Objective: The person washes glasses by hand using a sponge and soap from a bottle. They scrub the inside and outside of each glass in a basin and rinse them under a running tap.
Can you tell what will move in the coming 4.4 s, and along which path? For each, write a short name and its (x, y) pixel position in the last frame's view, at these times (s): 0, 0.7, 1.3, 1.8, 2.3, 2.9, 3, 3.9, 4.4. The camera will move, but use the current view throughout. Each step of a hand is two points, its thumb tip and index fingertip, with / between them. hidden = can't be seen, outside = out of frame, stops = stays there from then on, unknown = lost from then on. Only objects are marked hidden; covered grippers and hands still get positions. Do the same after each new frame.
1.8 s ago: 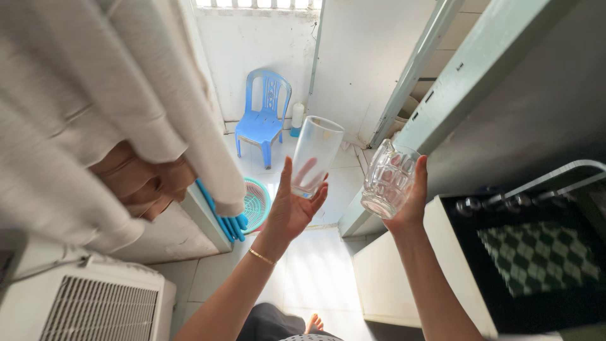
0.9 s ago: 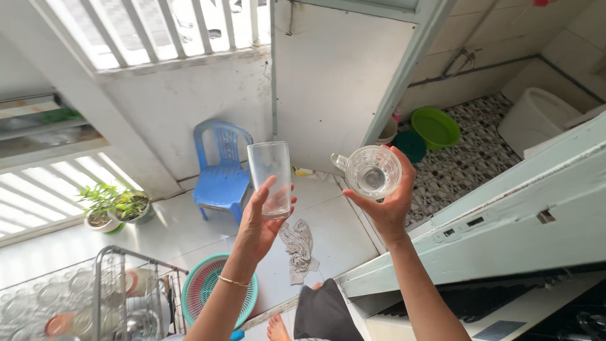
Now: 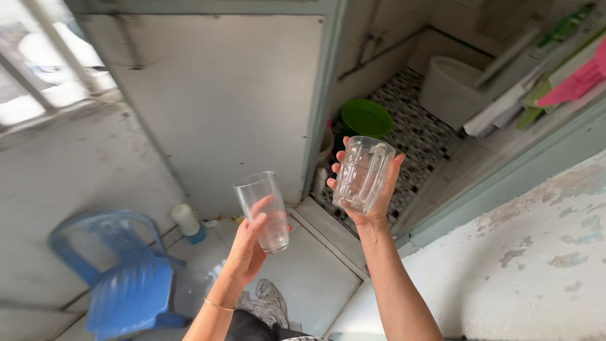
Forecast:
tall clear drinking glass: (263, 211) (318, 155) (347, 153) (339, 162) (334, 180) (333, 188) (334, 187) hidden hidden
patterned glass mug with handle: (363, 175) (405, 165) (399, 153) (374, 172) (362, 190) (357, 199) (358, 198) (375, 157) (375, 157)
left hand: (264, 215)/(273, 196) (318, 148)/(320, 152) (356, 158)/(343, 154) (343, 169)/(336, 156) (335, 186)/(331, 175) (334, 195)/(330, 182) (335, 194)/(331, 180) (364, 156)/(359, 144) (373, 153)/(368, 139)
right hand: (407, 156)/(350, 142) (422, 158)/(428, 163) (396, 153)/(413, 159) (366, 176)/(382, 176) (356, 191)/(370, 192) (350, 201)/(363, 201) (351, 201)/(365, 201) (376, 159)/(386, 162) (387, 155)/(396, 157)

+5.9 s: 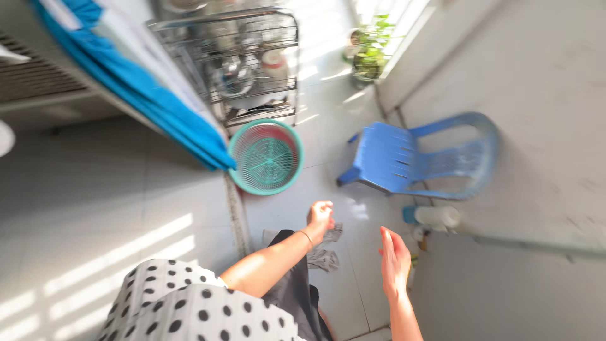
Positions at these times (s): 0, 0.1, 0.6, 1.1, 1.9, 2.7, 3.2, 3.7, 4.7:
teal plastic colander basket: (266, 157) (266, 157) (266, 157) (266, 157) (290, 147) (254, 154) hidden hidden hidden
left hand: (331, 209)/(331, 204) (310, 208)/(312, 202) (264, 197)/(264, 198) (263, 184)/(264, 184) (268, 170)/(254, 178) (281, 167)/(279, 169) (351, 181)/(356, 190) outside outside
right hand: (388, 235)/(383, 231) (374, 216)/(370, 214) (317, 175)/(317, 180) (302, 163)/(319, 166) (318, 163)/(318, 168) (306, 155)/(309, 160) (385, 240)/(384, 235) outside outside

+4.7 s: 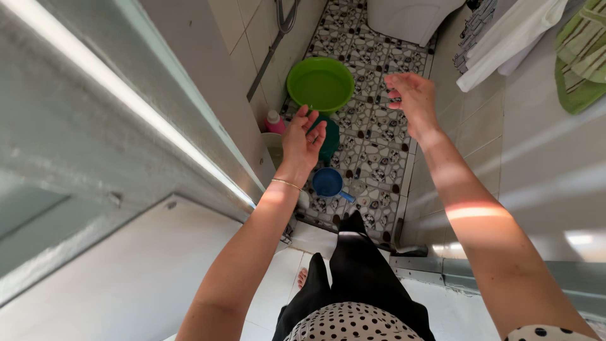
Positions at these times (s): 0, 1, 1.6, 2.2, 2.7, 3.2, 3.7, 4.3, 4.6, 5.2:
gray round scrubbing sponge: hidden outside outside (224, 58) (251, 51) (338, 102) (352, 152) (349, 177) (350, 181) (349, 184)
left hand: (303, 119)/(307, 110) (227, 25)/(222, 22) outside (229, 63)/(223, 70) (240, 57)/(238, 58) (300, 117)/(301, 119) (305, 186)/(306, 186) (316, 199)/(315, 199) (317, 211)/(317, 211) (326, 218)/(326, 218)
right hand: (393, 78)/(387, 81) outside outside outside (255, 38)/(252, 42) (343, 101)/(342, 101) (353, 151)/(356, 151) (350, 180)/(355, 178) (351, 179)/(355, 183) (348, 186)/(353, 186)

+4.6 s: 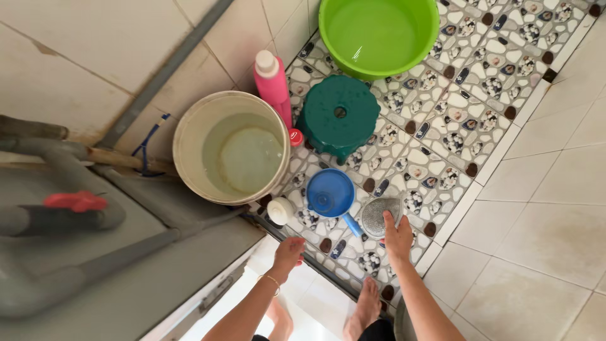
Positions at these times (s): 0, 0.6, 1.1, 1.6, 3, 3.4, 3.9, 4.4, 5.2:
tall clear drinking glass: (323, 200) (323, 200) (323, 200) (323, 200) (336, 205) (332, 200) (327, 216) (334, 227) (322, 222)
gray round scrubbing sponge: (381, 216) (376, 216) (358, 205) (333, 196) (351, 221) (354, 218) (350, 225) (343, 240) (330, 266)
blue plastic water scoop: (331, 192) (331, 192) (331, 192) (331, 192) (331, 192) (331, 192) (331, 192) (331, 192) (341, 210)
left hand: (302, 244)/(304, 242) (317, 251)/(318, 248) (309, 251)/(312, 250) (299, 245)/(303, 244) (344, 217)/(331, 198) (340, 214)/(331, 196) (314, 209)/(334, 205) (318, 219)/(343, 218) (330, 231)/(312, 218)
right hand: (385, 214)/(389, 220) (374, 220)/(384, 220) (358, 212)/(366, 207) (350, 218)/(353, 212) (360, 195)/(356, 188) (363, 194)/(361, 184) (365, 186)/(364, 179) (350, 208)/(351, 195) (360, 198)/(362, 198)

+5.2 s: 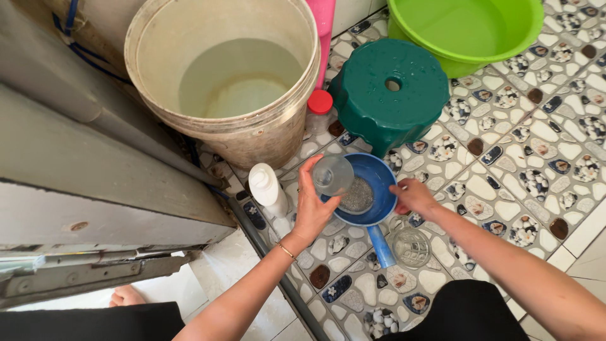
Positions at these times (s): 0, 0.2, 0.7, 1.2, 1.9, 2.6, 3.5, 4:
tall clear drinking glass: (332, 176) (320, 176) (305, 175) (305, 175) (311, 187) stops
patterned glass mug with handle: (410, 246) (410, 246) (415, 226) (421, 164) (409, 144) (383, 156) (364, 164) (364, 164)
blue plastic water scoop: (361, 189) (359, 187) (359, 187) (359, 187) (366, 186) (373, 173) stops
white dish soap bottle: (268, 189) (268, 189) (268, 189) (268, 189) (268, 189) (268, 189) (306, 195) (411, 163)
left hand: (343, 195)/(320, 156) (329, 193)/(307, 161) (324, 184)/(290, 164) (324, 183)/(289, 167) (355, 214)/(339, 205) (366, 217)/(354, 208) (303, 206)/(277, 173) (316, 182)/(300, 156)
right hand: (393, 187)/(394, 191) (397, 199)/(401, 191) (430, 228)/(421, 223) (438, 168)/(426, 164) (422, 148)/(416, 151) (395, 156)/(393, 164) (318, 231)/(308, 172) (386, 177)/(389, 139)

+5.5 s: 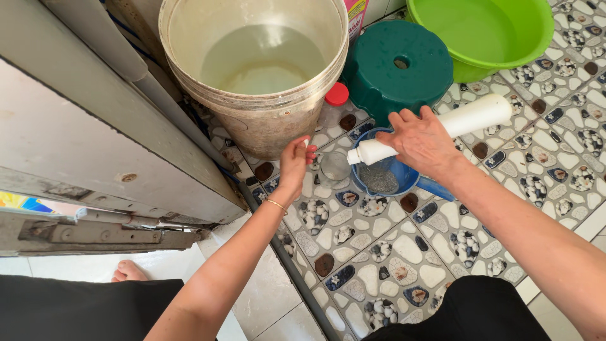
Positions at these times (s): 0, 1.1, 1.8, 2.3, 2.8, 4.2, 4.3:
patterned glass mug with handle: (381, 148) (381, 148) (381, 148) (381, 148) (381, 148) (398, 144) (392, 139)
white dish soap bottle: (431, 130) (416, 147) (421, 145) (411, 88) (349, 106) stops
left hand: (303, 143)/(311, 138) (339, 148)/(344, 139) (345, 146)/(348, 139) (336, 128)/(339, 118) (309, 178)/(307, 173) (311, 167)/(327, 180) (316, 164)/(331, 171)
right hand: (402, 153)/(382, 139) (394, 168)/(380, 138) (399, 164)/(383, 134) (392, 119)/(404, 85) (348, 118)/(353, 106) (399, 156)/(407, 158) (394, 156)/(402, 156)

